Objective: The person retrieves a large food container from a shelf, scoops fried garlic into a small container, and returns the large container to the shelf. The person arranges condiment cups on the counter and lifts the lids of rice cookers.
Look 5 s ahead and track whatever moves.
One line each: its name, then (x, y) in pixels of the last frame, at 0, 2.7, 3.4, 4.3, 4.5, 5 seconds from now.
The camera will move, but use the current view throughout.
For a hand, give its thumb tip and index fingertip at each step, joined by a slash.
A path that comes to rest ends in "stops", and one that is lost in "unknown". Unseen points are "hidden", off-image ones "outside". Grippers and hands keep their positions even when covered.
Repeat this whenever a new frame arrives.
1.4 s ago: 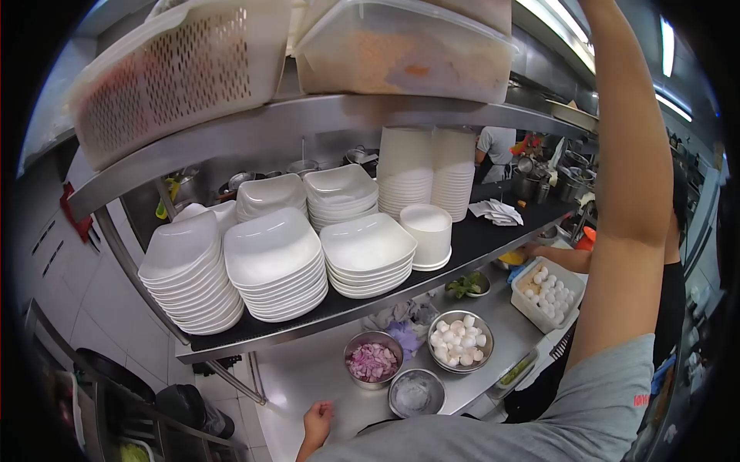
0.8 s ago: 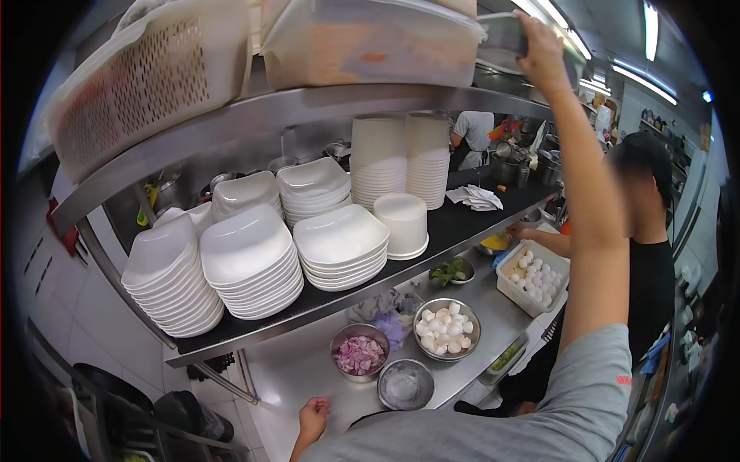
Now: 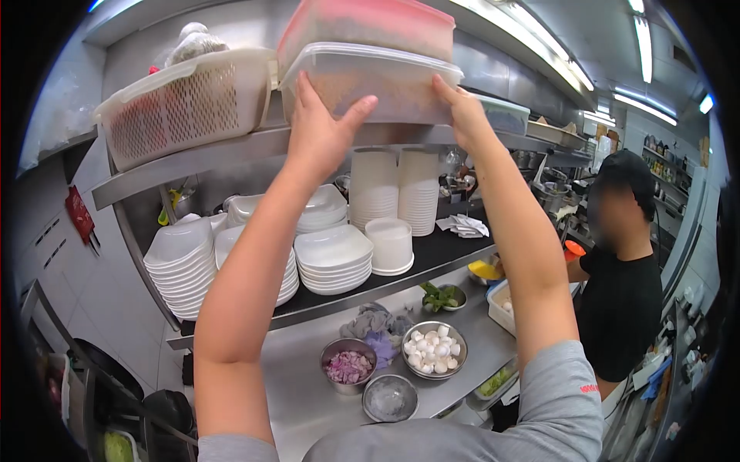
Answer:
clear food tub with clear lid: (372, 85) hidden hidden hidden hidden (672, 382)
large plastic tub of fried garlic: (370, 31) hidden (677, 401) (677, 377) (682, 378) hidden

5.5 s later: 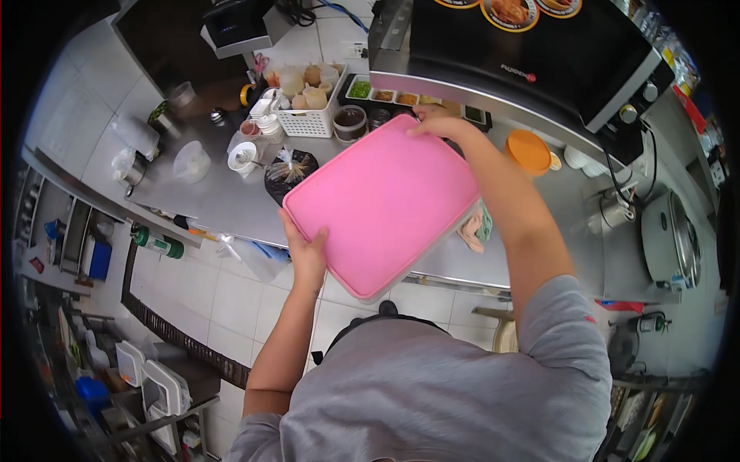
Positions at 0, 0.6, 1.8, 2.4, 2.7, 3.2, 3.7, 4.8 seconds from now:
pink rectangular lid: (384, 204) (384, 196) (655, 325) (635, 360) (592, 332) (543, 257) (543, 250) (543, 250)
small white rectangular garlic container: (383, 94) (383, 94) (383, 94) (383, 94) (383, 94) (383, 94) (383, 94) (346, 75)
left hand: (325, 230)/(285, 207) (323, 227)/(283, 204) (286, 242)/(282, 221) (267, 266)/(269, 247) (252, 267)/(249, 245) (257, 239)/(253, 220) (274, 185)/(278, 171) (243, 104)/(245, 106)
right hand: (412, 135)/(417, 116) (410, 116)/(420, 95) (649, 407)/(663, 398) (573, 406)/(585, 394) (590, 373)/(592, 371) (559, 298)/(562, 297) (397, 125)/(403, 116) (330, 90)/(339, 84)

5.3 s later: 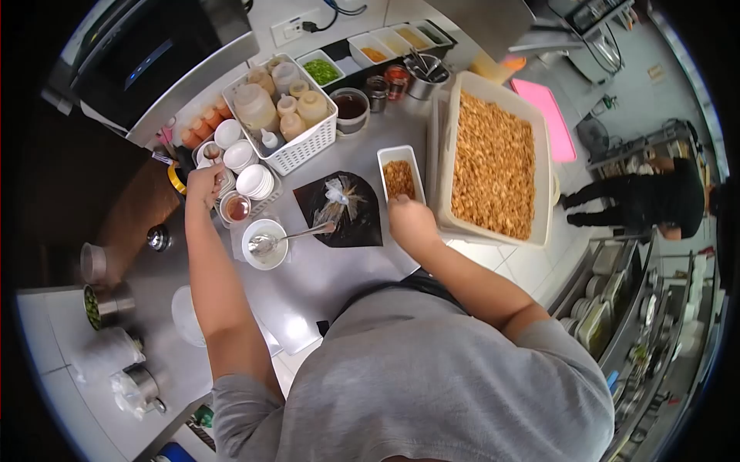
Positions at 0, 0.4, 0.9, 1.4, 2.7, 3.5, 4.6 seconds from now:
small white rectangular garlic container: (400, 177) (409, 185) (409, 185) (396, 150) (499, 134) (506, 139) (514, 145)
metal spoon: (214, 159) (336, 234) (523, 125) (537, 139) (553, 125) (561, 141) (563, 144)
left hand: (222, 162)/(220, 174) (317, 237)/(316, 241) (407, 178)/(394, 175) (382, 159)/(378, 155) (495, 134)/(461, 112) (504, 146)/(461, 114) (513, 142)/(479, 123)
right hand: (395, 218)/(397, 214) (345, 251)/(347, 235) (537, 163)/(534, 156) (541, 169)/(539, 165) (564, 161)/(556, 149) (564, 165)/(553, 153) (573, 176)/(564, 160)

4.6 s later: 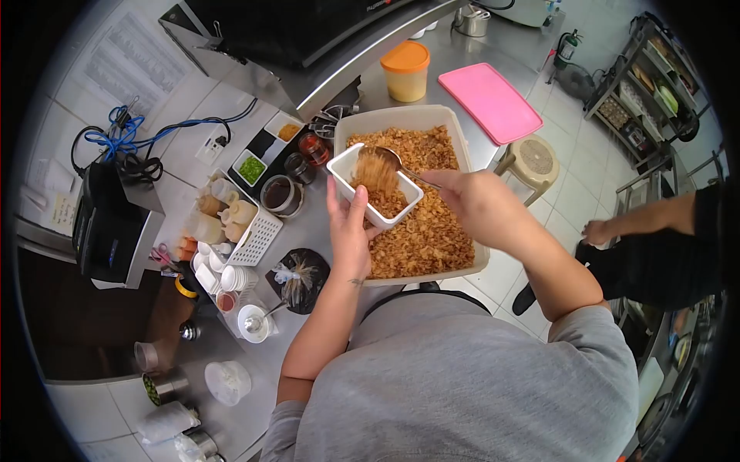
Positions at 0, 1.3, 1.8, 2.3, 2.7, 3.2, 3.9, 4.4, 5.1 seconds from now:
small white rectangular garlic container: (375, 185) (361, 191) (362, 187) (380, 207) (367, 206) (384, 205) (376, 198) (351, 189) (366, 185)
metal spoon: (397, 165) (439, 175) (427, 165) (427, 160) (422, 167) (433, 148) (401, 147) (424, 181) (427, 141)
left hand: (357, 190)/(340, 180) (348, 197)/(317, 183) (349, 192)/(321, 179) (367, 208)/(345, 189) (352, 208)/(328, 191) (371, 207)/(347, 186) (359, 198)/(344, 184) (343, 205)/(312, 180) (341, 188)/(347, 175)
right hand: (449, 186)/(433, 171) (454, 207)/(448, 197) (450, 183)/(435, 166) (433, 182)/(432, 183) (443, 186)/(430, 173) (443, 176)/(438, 165) (450, 194)/(438, 173) (443, 198)/(431, 188) (467, 188)/(453, 165)

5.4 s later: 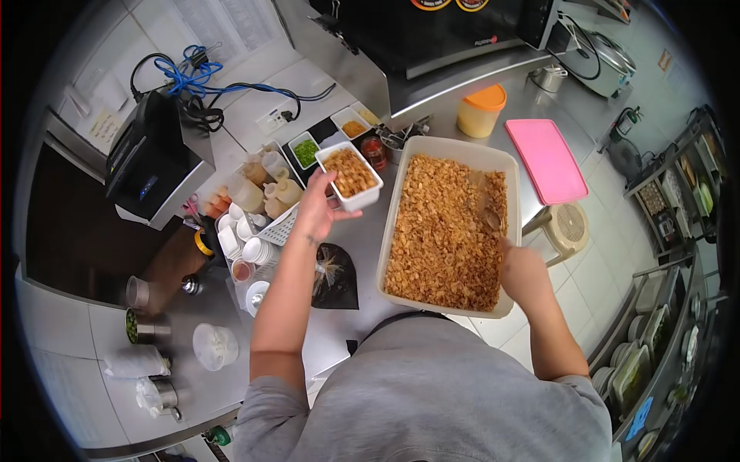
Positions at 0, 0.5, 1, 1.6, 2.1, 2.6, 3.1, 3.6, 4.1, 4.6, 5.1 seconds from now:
pink rectangular lid: (546, 161) (546, 161) (546, 161) (547, 160) (582, 187) (489, 236) (458, 218) (472, 214) (463, 222) stops
small white rectangular garlic container: (349, 174) (324, 135) stops
metal spoon: (495, 226) (485, 228) (486, 229) (481, 240) (481, 240) hidden hidden hidden hidden hidden hidden
left hand: (332, 172)/(340, 168) (324, 142)/(322, 145) (316, 143)/(314, 149) (353, 202)/(360, 222) (365, 223)/(372, 229) (417, 245)/(425, 228) (387, 267)/(379, 237) (396, 261)/(376, 233) (389, 269)/(378, 245) (404, 258)/(395, 236) (395, 172)/(391, 177)
right hand: (513, 260)/(506, 240) (502, 267)/(496, 249) (504, 271)/(501, 243) (562, 196)/(566, 200) (592, 240)/(591, 236) (564, 182)/(554, 175) (516, 174)/(520, 161) (526, 166)/(524, 171) (515, 178)/(519, 183) (513, 174)/(514, 180) (515, 175)/(512, 180)

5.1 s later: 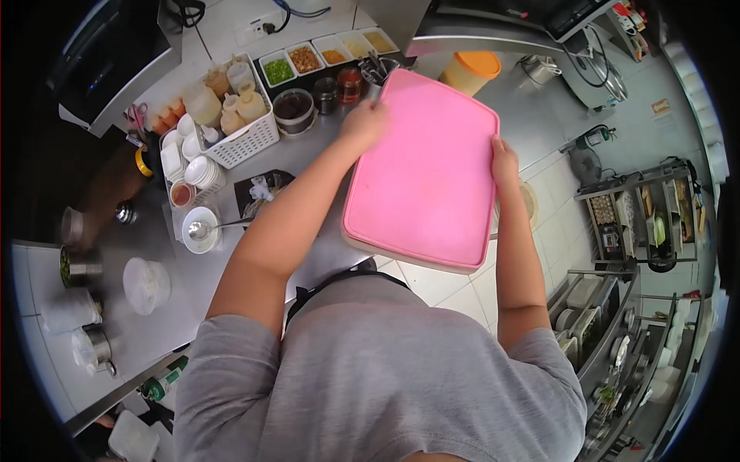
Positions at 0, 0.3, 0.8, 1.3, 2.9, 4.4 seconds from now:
large plastic tub of fried garlic: (407, 259) (416, 268) (501, 339) (660, 355) hidden hidden
pink rectangular lid: (424, 170) (427, 174) (474, 222) (628, 282) hidden hidden
left hand: (380, 103)/(369, 109) (360, 166)/(375, 180) (416, 211)/(425, 214) (612, 230)/(609, 237) unknown
right hand: (500, 140)/(492, 145) (475, 206)/(457, 204) (518, 270)/(499, 259) (615, 346)/(611, 331) unknown

